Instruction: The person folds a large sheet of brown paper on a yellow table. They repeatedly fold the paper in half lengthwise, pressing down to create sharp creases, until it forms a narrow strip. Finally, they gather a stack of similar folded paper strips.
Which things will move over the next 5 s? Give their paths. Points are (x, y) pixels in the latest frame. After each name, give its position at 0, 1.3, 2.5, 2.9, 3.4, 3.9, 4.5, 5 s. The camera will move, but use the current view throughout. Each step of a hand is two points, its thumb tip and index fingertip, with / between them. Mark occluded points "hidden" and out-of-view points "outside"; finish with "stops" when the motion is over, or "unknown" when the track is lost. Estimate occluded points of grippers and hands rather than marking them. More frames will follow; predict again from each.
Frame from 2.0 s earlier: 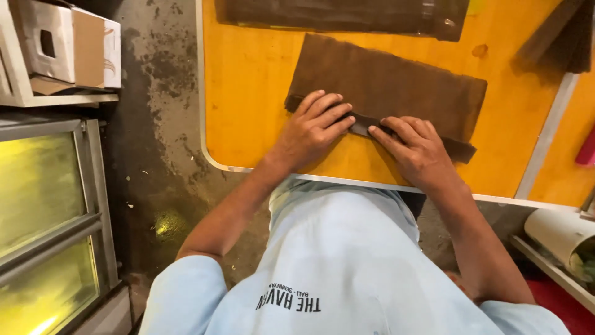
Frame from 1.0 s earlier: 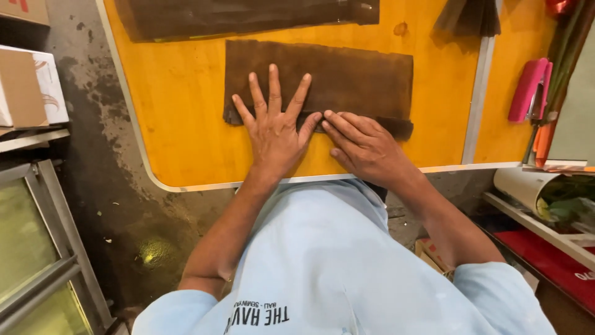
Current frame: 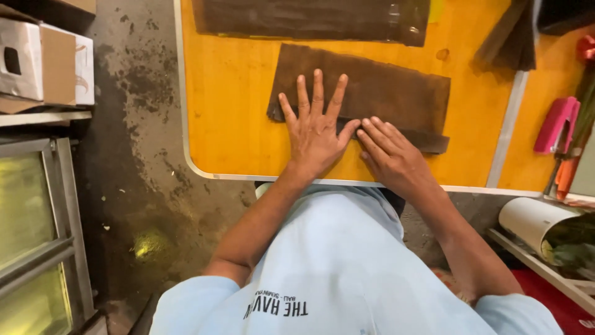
brown paper sheet: (360, 97) (361, 96) (361, 97) (364, 97) (364, 97) (387, 153) (363, 120) (362, 115)
left hand: (358, 124)/(345, 78) (330, 138)/(342, 128) (326, 126)/(334, 117) (325, 121)/(335, 113) (327, 122)/(333, 115) (344, 128)/(328, 135) (337, 85)/(331, 83) (342, 83)/(338, 79)
right hand: (358, 151)/(356, 131) (353, 144)/(354, 127) (360, 142)/(359, 133) (355, 147)/(359, 130) (365, 140)/(360, 130) (413, 152)/(402, 134) (392, 107)/(387, 93) (395, 90)/(391, 74)

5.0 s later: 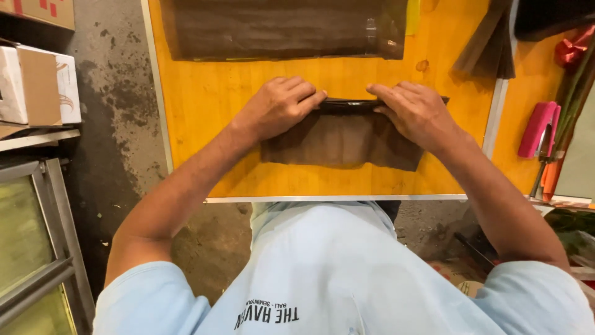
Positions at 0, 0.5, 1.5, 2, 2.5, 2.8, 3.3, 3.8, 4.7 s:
brown paper sheet: (344, 132) (346, 132) (351, 138) (357, 138) (355, 141) (355, 140) (358, 140) (350, 138) (356, 138)
left hand: (321, 103)/(317, 98) (312, 111)/(323, 102) (314, 126)/(317, 111) (347, 143)/(341, 108) (348, 127)/(351, 106) (349, 128)/(355, 118) (341, 124)/(355, 116) (335, 119)/(350, 108) (347, 121)/(349, 110)
right hand: (375, 105)/(370, 90) (385, 118)/(378, 115) (388, 131)/(382, 126) (386, 126)/(376, 121) (394, 133)/(385, 124) (395, 133)/(390, 125) (392, 136)/(391, 132) (395, 131)/(399, 113) (394, 129)/(393, 126)

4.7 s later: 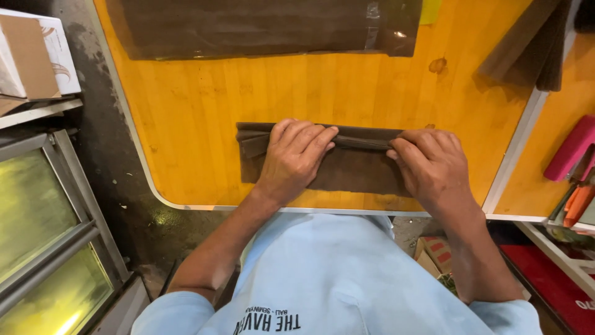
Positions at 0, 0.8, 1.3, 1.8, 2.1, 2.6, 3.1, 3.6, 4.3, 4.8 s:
brown paper sheet: (344, 159) (343, 160) (341, 161) (344, 167) (338, 165) (338, 158) (334, 163) (324, 170) (319, 173) (320, 159)
left hand: (334, 141)/(337, 128) (327, 131)/(334, 128) (343, 140)/(353, 135) (357, 147)/(378, 130) (322, 151)/(335, 146) (268, 135)/(265, 102) (263, 133)/(268, 121) (253, 152)/(254, 150) (251, 182)/(257, 176) (251, 164)/(257, 164)
right hand: (391, 148)/(391, 143) (393, 135)/(390, 132) (386, 135)/(381, 127) (409, 165)/(397, 145) (397, 161)/(403, 152) (405, 143)/(414, 144) (397, 163)/(395, 139) (388, 158)/(394, 153) (387, 195)/(386, 195) (384, 192)/(378, 185)

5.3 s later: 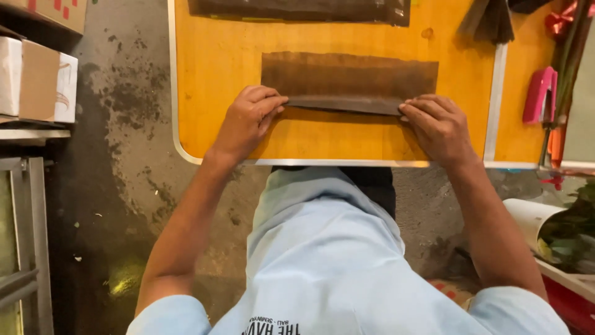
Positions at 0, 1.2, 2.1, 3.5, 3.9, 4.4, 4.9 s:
brown paper sheet: (347, 85) (350, 76) (351, 71) (352, 69) stops
left hand: (281, 107)/(287, 102) (284, 78)/(282, 78) (285, 64)/(273, 68) (284, 68)/(270, 69) (283, 69)/(269, 71) (284, 69)/(269, 69) (279, 71)/(268, 74)
right hand: (404, 112)/(400, 109) (410, 82)/(414, 81) (413, 76)/(419, 73) (420, 71)/(434, 72) (428, 73)/(435, 72) (426, 72)/(435, 73) (429, 77)/(434, 76)

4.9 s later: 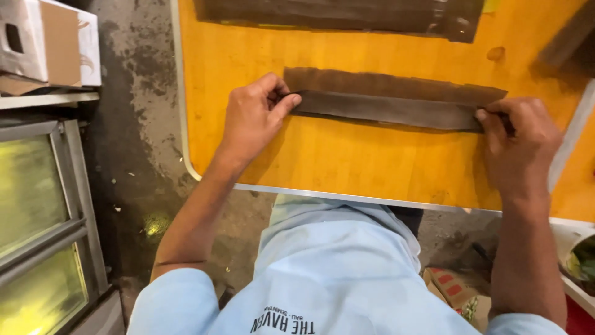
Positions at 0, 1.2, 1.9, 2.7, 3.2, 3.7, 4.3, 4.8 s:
left hand: (298, 98)/(285, 101) (297, 106)/(279, 109) (295, 108)/(283, 105) (334, 118)/(338, 118) (286, 110)/(326, 116) (277, 112)/(305, 102) (443, 177)/(433, 113) (385, 161)/(392, 115)
right hand: (484, 111)/(490, 113) (485, 111)/(490, 114) (484, 112)/(491, 115) (479, 119)/(489, 121) (487, 117)/(462, 116) (456, 140)/(430, 124) (420, 145)/(426, 133) (445, 141)/(432, 125)

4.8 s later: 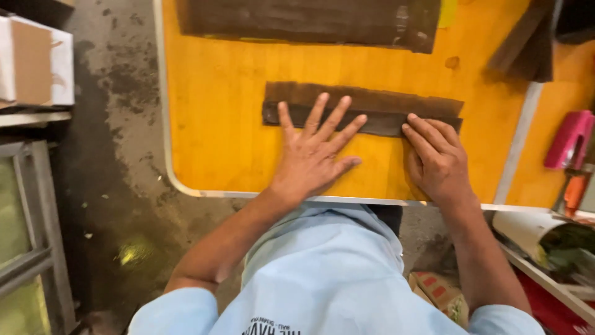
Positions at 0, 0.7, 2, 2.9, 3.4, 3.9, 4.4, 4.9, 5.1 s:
brown paper sheet: (363, 112) (360, 111) (364, 112) (363, 112) (366, 129) (363, 131) stops
left hand: (363, 162)/(366, 119) (352, 154)/(361, 120) (329, 126)/(330, 113) (315, 119)/(322, 113) (306, 113)/(306, 113) (289, 118)/(285, 115) (281, 125)/(293, 119) (273, 141)/(292, 119) (301, 132)/(292, 119)
right hand: (415, 142)/(402, 127) (417, 141)/(414, 127) (407, 142)/(391, 135) (409, 130)/(405, 123) (437, 135)/(425, 122) (435, 135)/(431, 120) (434, 151)/(430, 145) (438, 154)/(430, 145) (433, 161)/(431, 144)

